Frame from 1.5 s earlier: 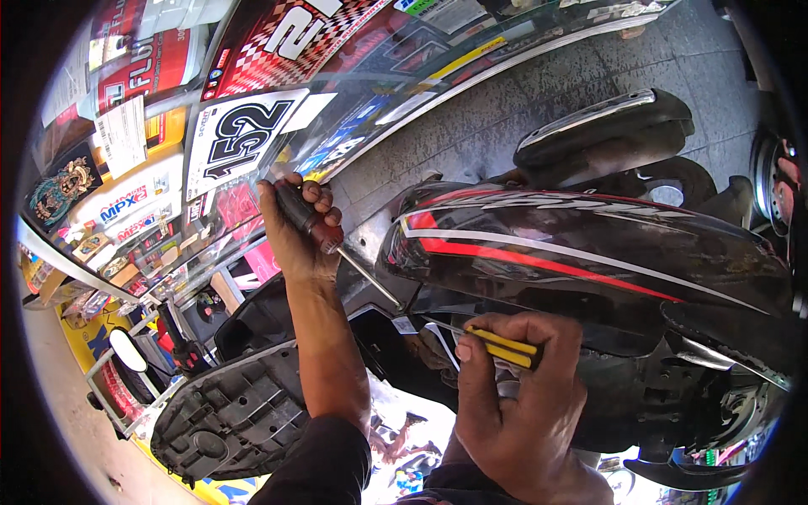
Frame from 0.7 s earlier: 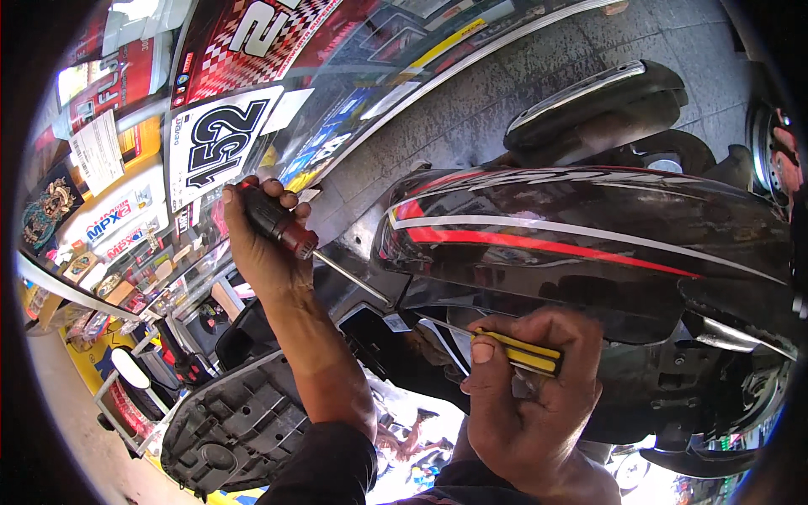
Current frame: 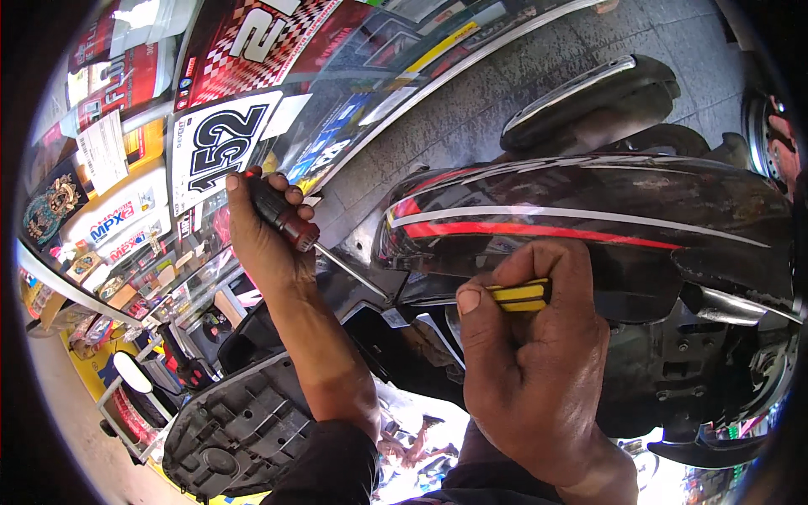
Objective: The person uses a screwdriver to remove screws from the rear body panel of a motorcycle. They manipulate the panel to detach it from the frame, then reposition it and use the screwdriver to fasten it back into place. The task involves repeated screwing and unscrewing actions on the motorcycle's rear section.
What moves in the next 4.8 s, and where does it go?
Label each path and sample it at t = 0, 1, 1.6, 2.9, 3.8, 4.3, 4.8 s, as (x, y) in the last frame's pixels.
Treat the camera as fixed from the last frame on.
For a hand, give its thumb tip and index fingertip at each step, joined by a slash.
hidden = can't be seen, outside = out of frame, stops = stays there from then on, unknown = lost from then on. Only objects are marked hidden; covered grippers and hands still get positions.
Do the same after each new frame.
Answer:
yellow and black handled screwdriver: (499, 297) (498, 280) (501, 289) (508, 282) (503, 283) (503, 305) (513, 314)
left hand: (228, 177)/(255, 166) (227, 171)/(253, 160) (232, 170)/(258, 158) (236, 170)/(262, 157) (243, 162)/(265, 152) (246, 164)/(265, 158) (244, 165)/(263, 159)
right hand: (474, 294)/(507, 273) (471, 283)/(529, 212) (481, 286)/(516, 257) (510, 259)/(581, 160) (484, 285)/(539, 200) (492, 307)/(531, 247) (513, 318)/(561, 248)

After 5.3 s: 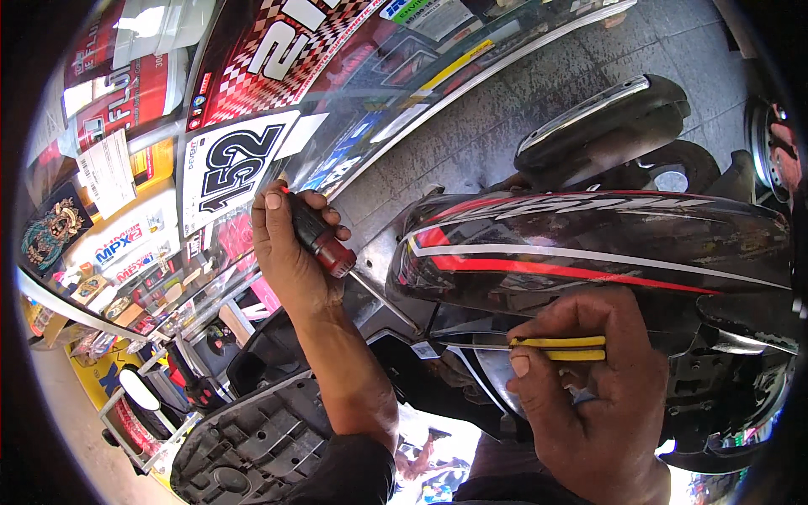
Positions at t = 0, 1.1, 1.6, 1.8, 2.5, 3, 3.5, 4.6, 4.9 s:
red and black handled screwdriver: (333, 255) (341, 232) (293, 190) (301, 176) (404, 217) (387, 226) (362, 239) (370, 229) (381, 228)
yellow and black handled screwdriver: (533, 347) (558, 352) (589, 357) (590, 356) (577, 351) (569, 351) (559, 350) (565, 345) (556, 348)
left hand: (269, 193)/(285, 183) (301, 169)/(303, 163) (278, 184)/(289, 183) (281, 176)/(306, 171) (325, 121)/(375, 130) (314, 124)/(367, 151) (288, 153)/(323, 167) (303, 155)/(342, 160) (311, 155)/(353, 158)
right hand: (526, 349)/(556, 308) (568, 356)/(569, 351) (576, 358)/(605, 344) (575, 354)/(604, 342) (569, 349)/(589, 345) (568, 348)/(574, 348) (561, 351)/(566, 343) (564, 345)/(571, 338) (559, 352)/(562, 345)

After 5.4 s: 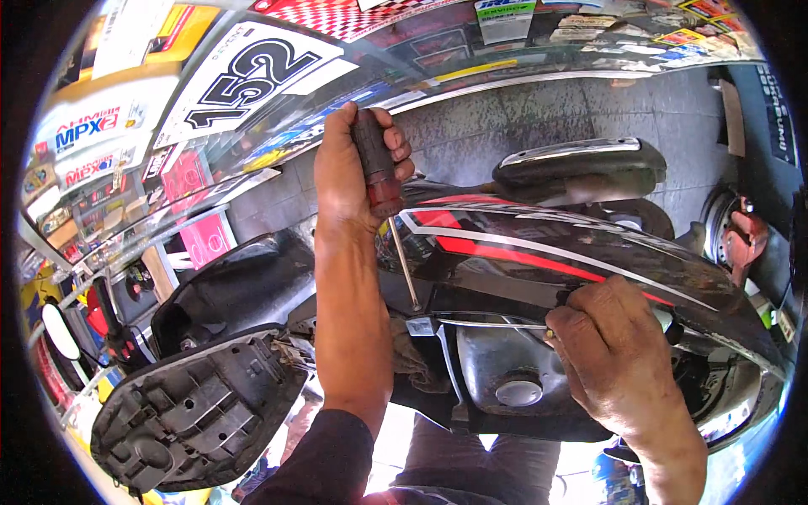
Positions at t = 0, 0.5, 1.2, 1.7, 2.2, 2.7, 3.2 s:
red and black handled screwdriver: (384, 196) (374, 201) (349, 213) (357, 205) (281, 170) hidden hidden
yellow and black handled screwdriver: (549, 331) (546, 331) (545, 323) (582, 356) (585, 355) (487, 438) hidden
left hand: (344, 102)/(383, 117) (327, 96)/(370, 109) (270, 115)/(337, 118) (265, 122)/(331, 120) (207, 130)/(233, 118) (379, 450)/(410, 441) (419, 463)/(435, 453)
right hand: (564, 351)/(561, 322) (563, 346)/(562, 321) (568, 335)/(572, 315) (594, 365)/(602, 350) (595, 367)/(601, 352) (503, 392)/(521, 335) (399, 413)/(402, 393)

